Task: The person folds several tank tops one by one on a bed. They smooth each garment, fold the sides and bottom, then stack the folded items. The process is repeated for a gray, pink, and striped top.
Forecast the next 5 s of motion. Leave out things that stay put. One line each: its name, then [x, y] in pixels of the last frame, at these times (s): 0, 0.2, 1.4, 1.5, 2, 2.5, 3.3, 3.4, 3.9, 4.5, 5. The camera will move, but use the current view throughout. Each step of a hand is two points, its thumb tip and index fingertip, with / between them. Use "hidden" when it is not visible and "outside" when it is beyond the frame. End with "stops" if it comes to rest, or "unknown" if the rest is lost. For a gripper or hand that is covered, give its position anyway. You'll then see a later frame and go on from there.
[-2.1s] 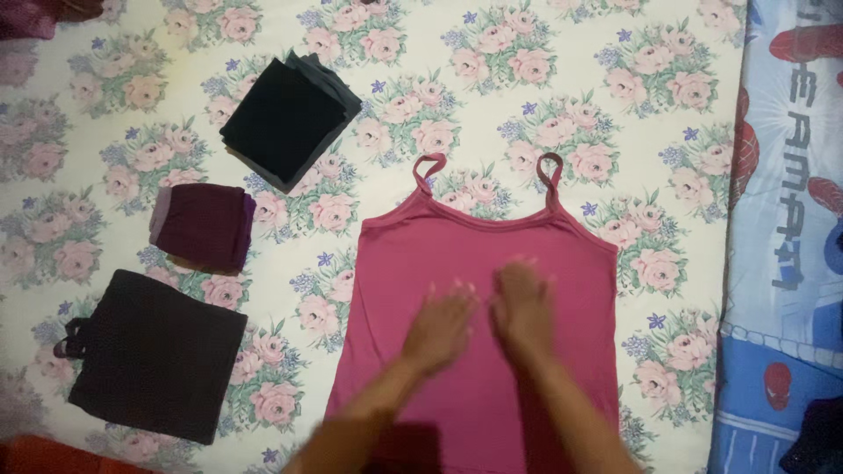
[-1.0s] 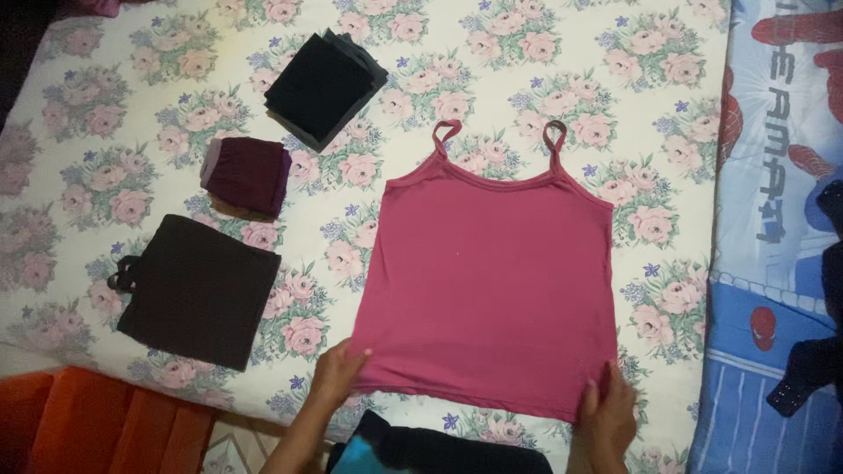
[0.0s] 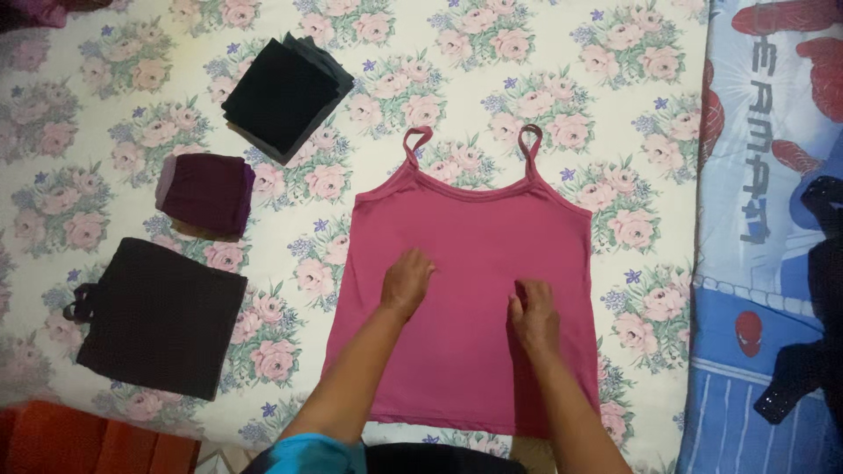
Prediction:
pink tank top: [466, 305] [466, 305] [495, 208] [504, 169] [478, 233] [473, 267] [478, 267] [476, 265] [473, 267] [472, 255] [476, 267]
left hand: [431, 265]/[427, 266] [378, 234]/[387, 241] [338, 118]/[340, 121] [329, 96]/[332, 98] [355, 256]/[358, 253] [346, 303]/[338, 292] [363, 228]/[364, 227] [350, 221]/[351, 220] [413, 184]/[390, 161] [405, 143]/[399, 146] [404, 286]/[391, 252]
right hand: [512, 298]/[520, 282] [517, 293]/[520, 281] [687, 163]/[693, 152] [708, 140]/[711, 132] [595, 290]/[596, 284] [588, 338]/[587, 331] [547, 292]/[553, 284] [546, 287]/[554, 280] [520, 209]/[539, 207] [552, 172]/[560, 172] [494, 332]/[504, 288]

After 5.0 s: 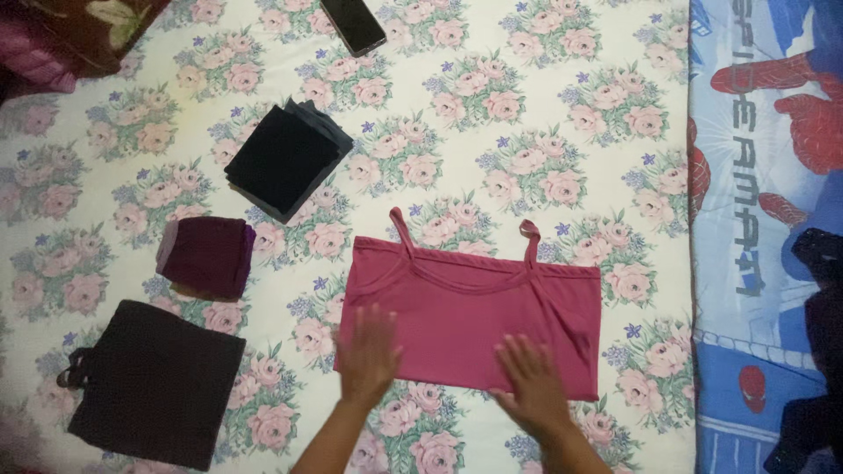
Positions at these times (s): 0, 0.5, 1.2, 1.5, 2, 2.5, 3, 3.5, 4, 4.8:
pink tank top: [472, 320] [465, 372] outside [509, 462] [487, 358] [491, 443] [493, 379] [488, 367] [442, 424] outside
left hand: [400, 342]/[386, 308] [356, 346]/[348, 346] [475, 328]/[468, 329] [437, 330]/[422, 317] [415, 322]/[415, 326] [455, 401]/[455, 373] [456, 366]/[443, 325] [430, 316]/[405, 286] [445, 391]/[437, 354] outside
right hand: [493, 387]/[501, 341] [577, 384]/[578, 366] [526, 324]/[518, 315] [577, 277]/[579, 268] [543, 326]/[540, 320] [491, 388]/[492, 365] [496, 357]/[513, 328] [516, 307]/[540, 276] [518, 370]/[524, 322] [54, 392]/[18, 363]

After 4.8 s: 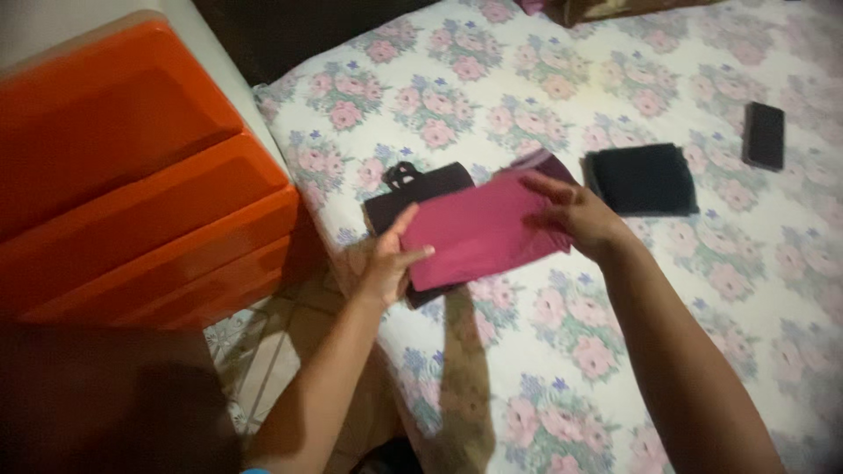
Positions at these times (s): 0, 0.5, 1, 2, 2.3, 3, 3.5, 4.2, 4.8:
pink tank top: [485, 230] [429, 217] [425, 216] [512, 292] stops
left hand: [433, 250]/[420, 204] [423, 285]/[399, 243] [410, 297]/[390, 259] outside outside outside outside outside/[690, 438] [731, 357]/[720, 346]
right hand: [531, 217]/[521, 181] [490, 233]/[481, 205] [491, 237]/[491, 222] outside outside outside outside outside outside

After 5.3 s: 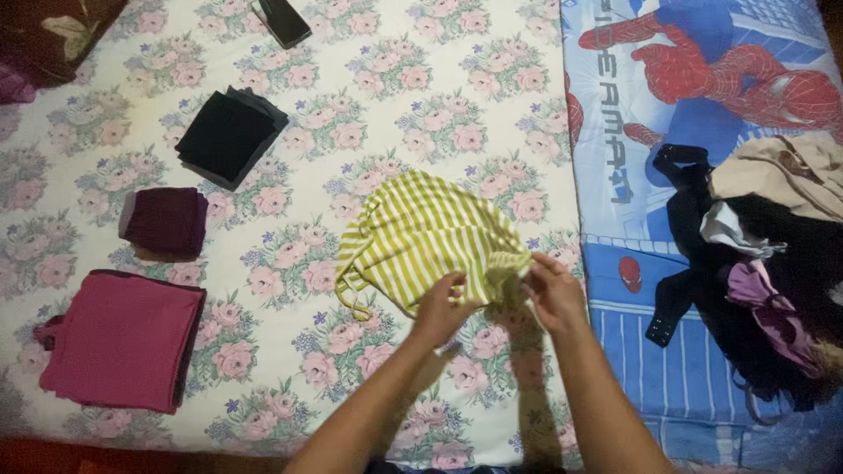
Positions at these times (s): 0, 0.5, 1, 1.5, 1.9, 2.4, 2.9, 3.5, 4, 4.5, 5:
yellow-green and white striped tank top: [428, 242] [407, 258] [390, 267] [395, 262] [384, 257] [416, 257] [389, 277] [400, 296] [454, 295] [435, 294] [438, 289]
left hand: [478, 301]/[463, 276] [442, 279]/[444, 275] [417, 284]/[415, 270] [386, 265]/[384, 270] [413, 276]/[393, 268] [391, 263]/[397, 260] [327, 252]/[355, 244] [416, 303]/[414, 294] [432, 272]/[436, 270] [428, 280]/[423, 258] [435, 259]/[448, 258]
right hand: [534, 266]/[531, 255] [534, 243]/[536, 241] [458, 279]/[453, 278] [464, 249]/[461, 261] [449, 230]/[444, 243] [526, 190]/[521, 190] [476, 267]/[479, 253] [438, 275]/[429, 273] [442, 295]/[441, 294] [481, 249]/[475, 255] [503, 224]/[509, 220]

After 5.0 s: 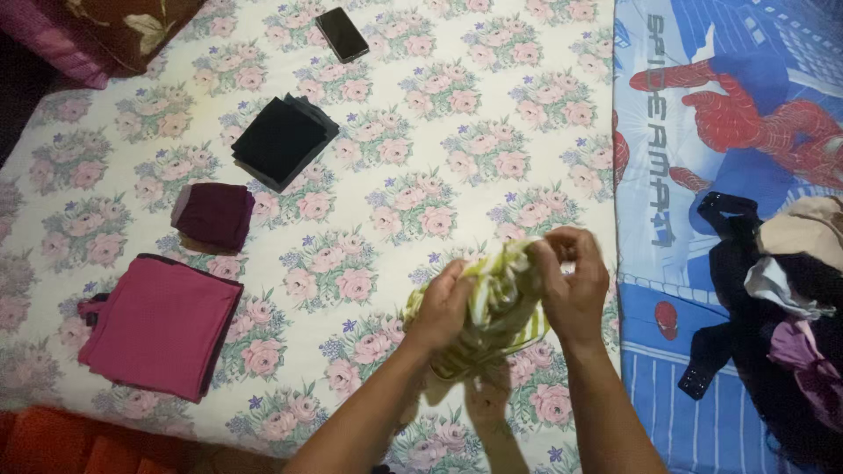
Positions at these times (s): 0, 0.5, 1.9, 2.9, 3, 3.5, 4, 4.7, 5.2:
yellow-green and white striped tank top: [482, 309] [452, 297] [455, 246] [495, 187] [498, 170] [514, 139] [488, 114] [482, 76] [449, 216]
left hand: [469, 276]/[481, 277] [398, 213]/[414, 217] [457, 346]/[454, 334] [278, 139]/[291, 136] [276, 110]/[284, 109] outside outside outside [300, 280]/[302, 273]
right hand: [542, 249]/[549, 245] [463, 345]/[462, 342] [463, 342]/[457, 336] [732, 135]/[713, 140] [768, 118]/[748, 125] outside outside [837, 16]/outside [592, 307]/[596, 301]

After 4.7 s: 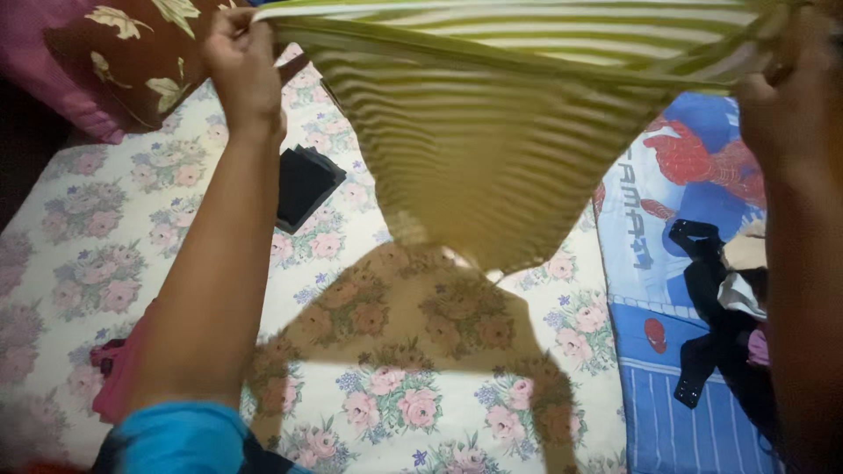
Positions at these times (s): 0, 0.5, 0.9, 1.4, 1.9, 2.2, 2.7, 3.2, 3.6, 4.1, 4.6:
yellow-green and white striped tank top: [485, 132] [455, 250] [452, 300] [453, 319] [451, 297] [448, 282] [452, 297] [450, 321] [457, 316] [467, 288] [466, 207]
left hand: [267, 23]/[266, 19] [317, 316]/[318, 310] [322, 402]/[324, 400] [357, 342]/[350, 345] [384, 221]/[380, 218] [387, 219]/[387, 213] [357, 217]/[355, 218] [370, 280]/[367, 286] [321, 260]/[318, 253] [324, 273]/[332, 269] [325, 151]/[327, 145]
right hand: [754, 83]/[756, 61] [591, 330]/[593, 324] [584, 416]/[581, 406] [564, 367]/[563, 359] [527, 242]/[530, 240] [509, 229]/[517, 232] [544, 232]/[545, 220] [530, 285]/[535, 295] [601, 271]/[605, 258] [623, 294]/[617, 287] [619, 180]/[616, 173]

